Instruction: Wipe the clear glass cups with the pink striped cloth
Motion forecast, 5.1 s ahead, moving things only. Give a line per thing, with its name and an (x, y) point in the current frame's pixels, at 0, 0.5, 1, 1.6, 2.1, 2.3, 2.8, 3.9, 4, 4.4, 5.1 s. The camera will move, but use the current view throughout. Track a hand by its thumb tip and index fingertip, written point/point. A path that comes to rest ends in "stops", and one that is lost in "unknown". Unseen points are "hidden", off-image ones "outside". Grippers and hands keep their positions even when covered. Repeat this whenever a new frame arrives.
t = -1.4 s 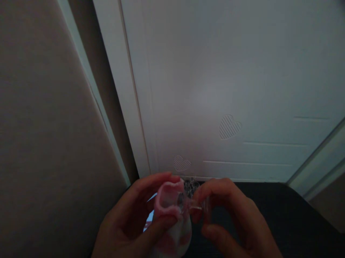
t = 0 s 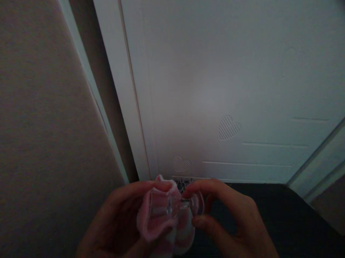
small clear stemmed glass: (175, 204) (180, 201) (182, 199) (182, 196) (184, 194) (189, 190) (191, 186) (184, 196) (181, 201) (178, 194) (184, 191)
pink and white striped cloth: hidden (168, 228) (156, 224) (155, 225) (156, 225) (161, 230) (169, 230) (148, 237) (148, 237) (148, 236) (166, 230)
right hand: (185, 208)/(180, 192) (193, 217)/(193, 204) (202, 213)/(198, 196) (198, 213)/(196, 195) (199, 208)/(197, 193) (204, 202)/(202, 188) (206, 200)/(204, 185) (202, 214)/(201, 198) (198, 217)/(198, 201) (193, 212)/(192, 196) (198, 206)/(197, 190)

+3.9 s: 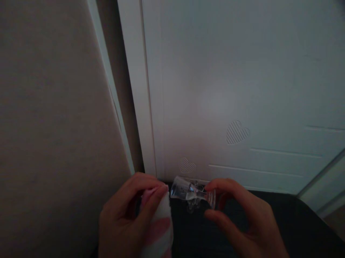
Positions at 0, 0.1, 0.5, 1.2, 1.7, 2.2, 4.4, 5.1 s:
pink and white striped cloth: (159, 224) (159, 224) (158, 223) (175, 220) (175, 219) (180, 223) (169, 213) (175, 217)
right hand: (207, 210)/(208, 194) (204, 212)/(204, 196) (199, 208)/(199, 192) (204, 202)/(204, 187) (201, 206)/(204, 191) (204, 205)/(207, 195) (202, 199)/(201, 183) (207, 200)/(206, 191)

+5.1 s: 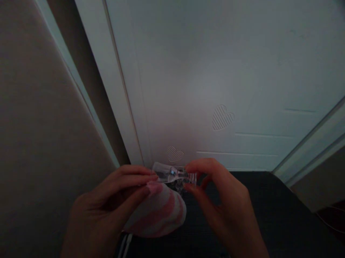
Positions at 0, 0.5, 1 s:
pink and white striped cloth: (154, 206) (160, 208) (164, 210)

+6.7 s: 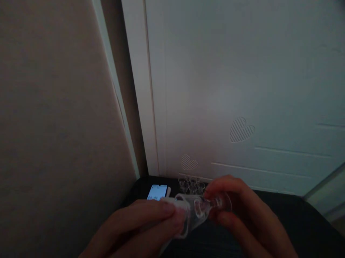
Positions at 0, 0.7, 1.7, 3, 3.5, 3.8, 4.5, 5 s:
small clear stemmed glass: (201, 209) (203, 203) (206, 197) (202, 202) (204, 197) (204, 194) (206, 188) (199, 199)
pink and white striped cloth: (175, 215) (174, 220) (181, 230) (179, 222) (168, 210) (177, 220) (174, 219) (181, 216)
left hand: (178, 210)/(184, 195) (169, 209)/(181, 205) (179, 207)/(181, 209) (174, 204)/(183, 206) (177, 193)/(182, 184) (174, 206)/(182, 197) (164, 188)/(166, 189) (172, 186)/(174, 183)
right hand: (217, 209)/(210, 196) (216, 219)/(221, 201) (218, 212)/(226, 180) (214, 227)/(206, 194) unknown

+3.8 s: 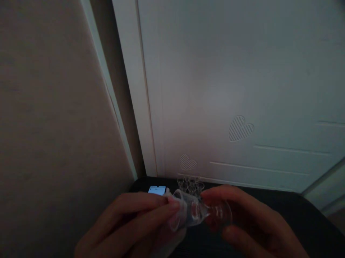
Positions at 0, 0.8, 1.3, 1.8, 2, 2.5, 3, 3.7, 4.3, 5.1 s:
small clear stemmed glass: (203, 197) (205, 189) (197, 201) (198, 193) (198, 192) (195, 198) (193, 200) (192, 195) (191, 194) (195, 198)
pink and white striped cloth: (172, 226) (171, 224) (178, 221) (184, 215) (174, 210) (185, 219) (173, 233) (178, 212) (175, 219) (180, 219)
left hand: (170, 210)/(179, 201) (160, 190)/(162, 191) (169, 188)/(170, 185) (179, 190)/(179, 186) (169, 185)/(177, 187) (184, 200)/(168, 189) (176, 196)/(155, 193) (177, 203)/(163, 201) (176, 207)/(159, 210) (181, 209)/(170, 218)

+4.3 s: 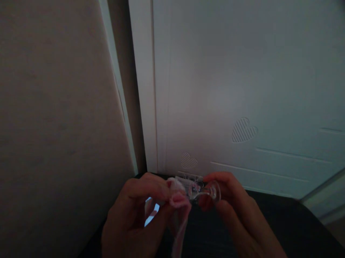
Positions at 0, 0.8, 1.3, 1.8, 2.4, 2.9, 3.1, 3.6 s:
small clear stemmed glass: (195, 190) (199, 193) (201, 197) (200, 197) (202, 197) (202, 198) (202, 198) (200, 194)
pink and white striped cloth: (180, 211) (185, 211) (186, 213) (185, 213) (186, 209) (187, 212) stops
left hand: (180, 200)/(166, 201) (185, 202)/(177, 209) (186, 211)/(175, 216) (183, 209)/(177, 217) (182, 205)/(173, 209) (182, 210)/(176, 218) (184, 211)/(175, 218) (181, 209)/(176, 222)
right hand: (213, 199)/(205, 185) (217, 209)/(212, 185) (219, 211)/(214, 200) (219, 202)/(209, 192) (218, 215)/(215, 198) (223, 209)/(213, 197) (221, 209)/(213, 198) (222, 201)/(211, 187)

